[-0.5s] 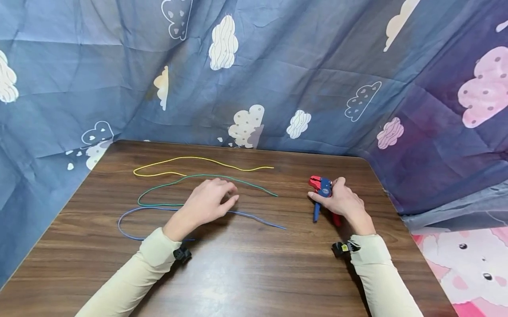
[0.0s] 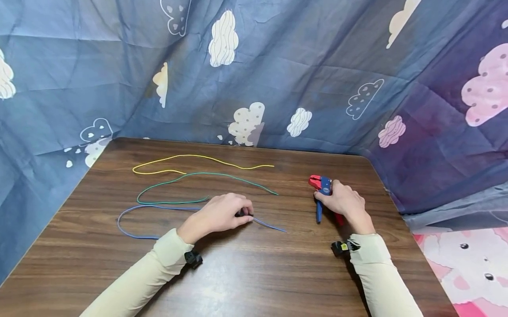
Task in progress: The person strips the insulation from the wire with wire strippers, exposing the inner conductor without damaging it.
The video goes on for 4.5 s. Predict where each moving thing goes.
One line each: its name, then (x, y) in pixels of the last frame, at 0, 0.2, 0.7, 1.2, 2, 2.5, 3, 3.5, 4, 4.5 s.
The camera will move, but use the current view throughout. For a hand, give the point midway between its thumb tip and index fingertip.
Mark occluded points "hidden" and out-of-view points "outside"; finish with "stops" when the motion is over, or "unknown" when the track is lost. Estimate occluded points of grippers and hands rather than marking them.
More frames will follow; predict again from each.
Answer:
red and blue wire stripper: (325, 190) (324, 189) (315, 183) (314, 173) (292, 180) (295, 179) (296, 180) (294, 183) (292, 186) (291, 187)
blue wire: (163, 208) (163, 207) (161, 202) (158, 196) (150, 192) stops
left hand: (261, 218) (259, 218) (257, 201) (252, 175) (246, 170) (243, 167) (244, 167) (245, 169) stops
right hand: (332, 192) (331, 191) (322, 183) (312, 169) (297, 174) (298, 173) (302, 182) (299, 182) (297, 186) (297, 190)

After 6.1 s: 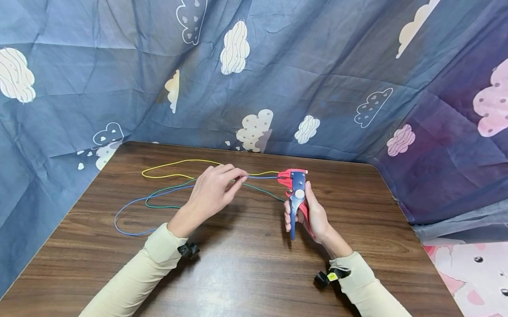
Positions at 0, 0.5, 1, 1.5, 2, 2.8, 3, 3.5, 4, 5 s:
blue wire: (160, 193) (160, 194) (160, 195) (159, 194) (159, 194) (160, 198) (161, 198) (160, 197) (160, 198) (160, 211)
left hand: (255, 178) (254, 178) (255, 178) (255, 178) (254, 178) (255, 179) (255, 179) (254, 179) (254, 178) (257, 205)

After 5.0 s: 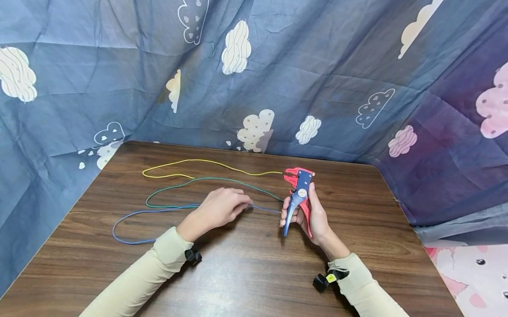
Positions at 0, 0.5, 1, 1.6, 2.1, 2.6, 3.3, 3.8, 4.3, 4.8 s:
green wire: (183, 184) (183, 184) (183, 184) (183, 184) (183, 184) (183, 184) (183, 184) (173, 181) (166, 179) (168, 179)
left hand: (257, 206) (260, 214) (260, 210) (261, 194) (271, 192) (266, 188) (265, 190) (255, 185) (245, 179) (248, 177)

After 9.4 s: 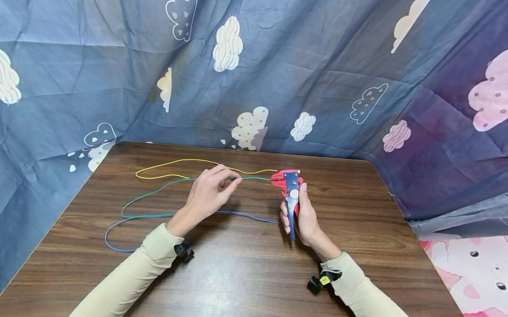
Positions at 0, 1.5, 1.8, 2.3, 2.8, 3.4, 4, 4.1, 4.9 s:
left hand: (248, 180) (245, 176) (241, 175) (236, 176) (237, 177) (253, 173) (271, 170) (271, 170) (267, 174)

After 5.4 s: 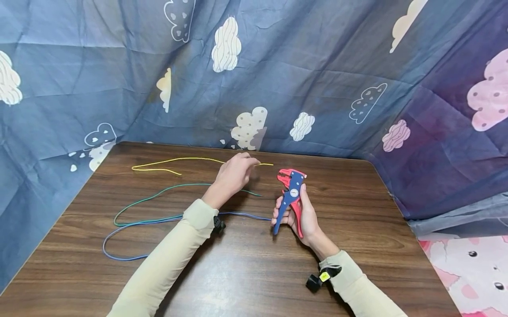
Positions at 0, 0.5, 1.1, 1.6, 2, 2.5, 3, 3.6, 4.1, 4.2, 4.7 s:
yellow wire: (177, 158) (174, 162) (170, 160) (169, 155) (158, 164) (160, 160) (160, 160) (161, 162) stops
left hand: (263, 165) (258, 167) (255, 168) (256, 168) (258, 173) (258, 175) (258, 175) (261, 178) stops

